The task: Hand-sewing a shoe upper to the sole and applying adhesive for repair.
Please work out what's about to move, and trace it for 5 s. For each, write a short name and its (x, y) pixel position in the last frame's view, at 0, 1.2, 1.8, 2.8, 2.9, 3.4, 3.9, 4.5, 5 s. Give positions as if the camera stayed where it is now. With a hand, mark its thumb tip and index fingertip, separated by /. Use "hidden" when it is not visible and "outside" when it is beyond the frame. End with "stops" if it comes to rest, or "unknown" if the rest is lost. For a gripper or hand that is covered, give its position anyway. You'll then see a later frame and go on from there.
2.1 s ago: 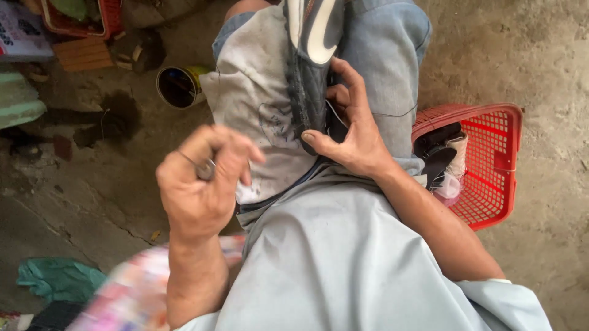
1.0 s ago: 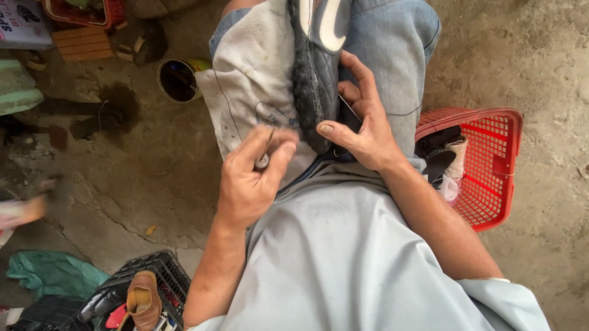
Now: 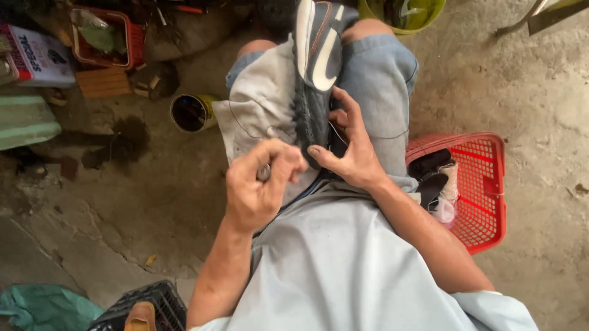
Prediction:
black soccer shoe with white swoosh: (317, 75) (318, 89) (316, 91) (276, 88) (274, 92) (282, 103) (291, 104) (294, 104) (298, 106)
metal sewing awl: (264, 172) (276, 173) hidden (234, 176) (227, 179) (207, 169) (216, 162) (214, 154) (220, 162)
black sewing thread: (258, 133) (271, 147) (270, 141) (227, 132) (227, 132) (227, 132) (318, 142) (357, 128) (347, 132)
left hand: (293, 151)/(302, 163) (279, 178)/(285, 162) (274, 172)/(280, 152) (255, 166)/(243, 138) (248, 166)/(241, 139) (238, 167)/(230, 135) (259, 163)/(242, 130) (248, 155)/(245, 128) (264, 157)/(250, 126)
right hand: (314, 148)/(338, 89) (316, 146)/(340, 88) (313, 150)/(339, 90) (287, 168)/(299, 105) (285, 179)/(295, 109) (324, 147)/(323, 131) (334, 144)/(353, 162) (382, 122)/(391, 140) (404, 102)/(404, 133)

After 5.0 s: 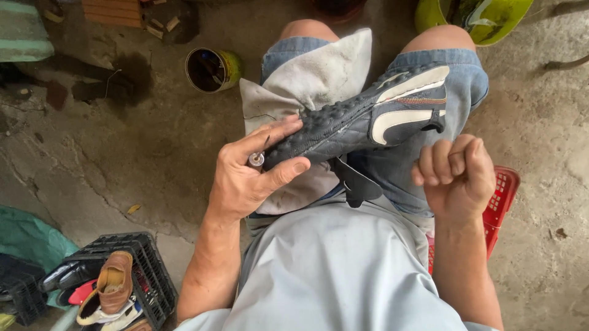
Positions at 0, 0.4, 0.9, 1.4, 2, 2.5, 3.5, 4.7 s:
black soccer shoe with white swoosh: (361, 118) (364, 112) (387, 92) (377, 94) (374, 98) (376, 99) (375, 98) (368, 88)
metal sewing awl: (257, 158) (253, 148) (291, 187) (304, 197) (306, 195) (302, 202) (309, 199) (315, 187)
black sewing thread: (405, 161) (442, 144) (289, 123) stops
left hand: (307, 165)/(298, 125) (296, 146)/(293, 118) (334, 178)/(318, 139) (339, 188)/(329, 148) (335, 185)/(329, 148) (331, 182)/(319, 152) (328, 170)/(318, 146) (335, 163)/(340, 143)
right hand: (474, 143)/(459, 172) (501, 120)/(487, 128) (382, 164)/(407, 111) (368, 153)/(367, 110) (352, 151)/(361, 127) (341, 162)/(347, 146) (328, 162)/(333, 145) (344, 171)/(356, 123)

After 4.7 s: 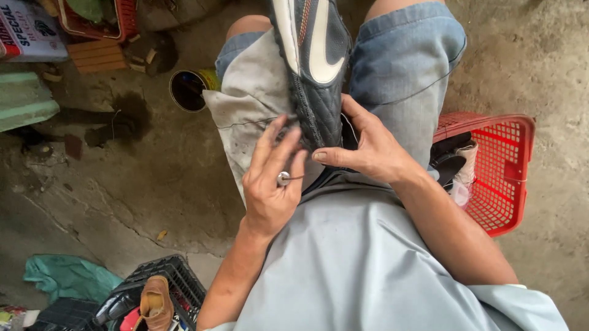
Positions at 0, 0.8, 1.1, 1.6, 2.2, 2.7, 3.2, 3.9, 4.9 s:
black soccer shoe with white swoosh: (314, 69) (324, 71) (324, 65) (332, 70) (337, 71) (337, 72) (335, 72) (316, 82) (302, 110)
metal sewing awl: (284, 178) (267, 165) (223, 127) (234, 171) hidden hidden hidden (261, 186) (225, 193)
black sewing thread: (258, 122) (277, 132) (284, 131) (266, 146) (281, 139) (293, 147) (266, 144) (246, 123) (342, 142)
left hand: (300, 150)/(297, 130) (293, 142)/(293, 159) (252, 95)/(261, 135) (249, 174)/(251, 149) (283, 157)/(295, 143) (284, 169)/(293, 152) (81, 227)/(60, 214) (303, 177)/(266, 130) (259, 176)/(244, 144)
right hand: (312, 157)/(314, 106) (306, 139)/(319, 91) (306, 138)/(319, 93) (313, 140)/(324, 101) (315, 138)/(328, 99) (317, 138)/(329, 99) (318, 135)/(329, 102) (298, 147)/(300, 104) (364, 138)/(381, 151)

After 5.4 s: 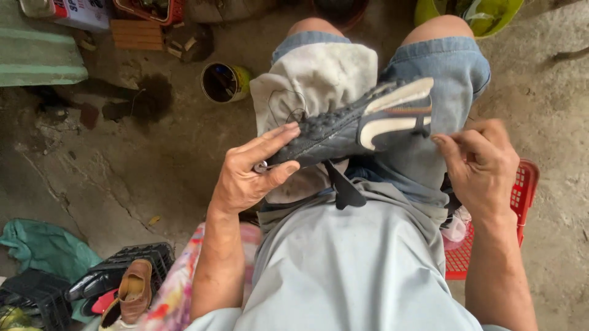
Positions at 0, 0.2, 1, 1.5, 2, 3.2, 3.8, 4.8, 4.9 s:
black soccer shoe with white swoosh: (354, 124) (354, 132) (326, 112) (323, 117) (327, 118) (350, 134) (387, 133) (397, 142) (390, 137)
metal sewing awl: (261, 166) (254, 165) (246, 151) (252, 158) (259, 163) (281, 174) (300, 181) (299, 189) (291, 180)
black sewing thread: (433, 138) (447, 131) (272, 102) stops
left hand: (296, 168)/(293, 132) (301, 169)/(294, 131) (277, 141)/(276, 109) (281, 140)/(282, 116) (285, 140)/(286, 121) (314, 148)/(312, 129) (334, 154)/(339, 139) (337, 163)/(338, 141) (330, 157)/(327, 128)
right hand: (439, 133)/(459, 147) (446, 135)/(462, 118) (304, 134)/(301, 121) (298, 137)/(304, 125) (306, 139)/(305, 133) (329, 133)/(315, 114) (397, 146)/(406, 112) (372, 148)/(366, 119) (355, 142)/(353, 114)

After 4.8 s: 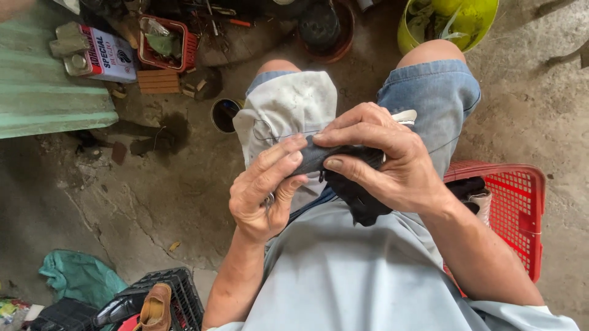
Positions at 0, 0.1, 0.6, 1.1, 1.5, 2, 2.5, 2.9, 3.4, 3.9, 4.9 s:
black soccer shoe with white swoosh: (348, 154) (343, 151) (327, 141) (321, 135) (318, 133) (316, 135) (329, 140) (353, 147) (341, 139) (342, 150) (347, 154)
metal sewing awl: (268, 199) (263, 192) (249, 174) (251, 170) (250, 166) (248, 165) (263, 185) (272, 188) (258, 181) (259, 197) (266, 208)
left hand: (301, 175)/(297, 157) (297, 171)/(290, 147) (272, 155)/(271, 137) (278, 150)/(272, 134) (275, 143)/(270, 129) (277, 150)/(265, 129) (300, 167)/(289, 142) (304, 167)/(302, 144) (286, 158)/(278, 140) (289, 175)/(280, 158) (292, 187)/(285, 174)
right hand: (327, 161)/(319, 137) (315, 157)/(309, 135) (288, 151)/(278, 133) (283, 141)/(275, 130) (284, 140)/(279, 127) (281, 138)/(276, 129) (322, 145)/(319, 131) (326, 150)/(323, 139) (414, 123)/(417, 112) (393, 195)/(375, 184) (338, 205)/(327, 185)

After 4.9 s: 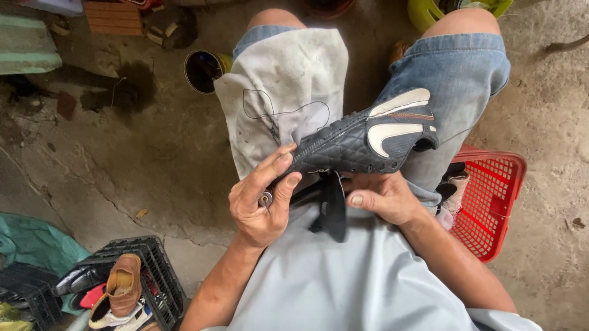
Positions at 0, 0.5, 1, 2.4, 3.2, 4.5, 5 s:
black soccer shoe with white swoosh: (364, 140) (362, 139) (364, 142) (367, 120) (507, 130) (488, 137) (462, 108)
metal sewing awl: (266, 199) (270, 202) (273, 205) (264, 163) (193, 85) hidden hidden
left hand: (297, 174)/(291, 159) (302, 176)/(294, 158) (307, 179)/(300, 162) (304, 148)/(287, 110) (207, 112)/(182, 66) outside unknown
right hand: (346, 195)/(334, 172) (329, 178)/(318, 154) (337, 176)/(324, 145) (335, 131)/(336, 113) (462, 130)/(475, 119) (451, 127)/(462, 119) (421, 123)/(424, 113)

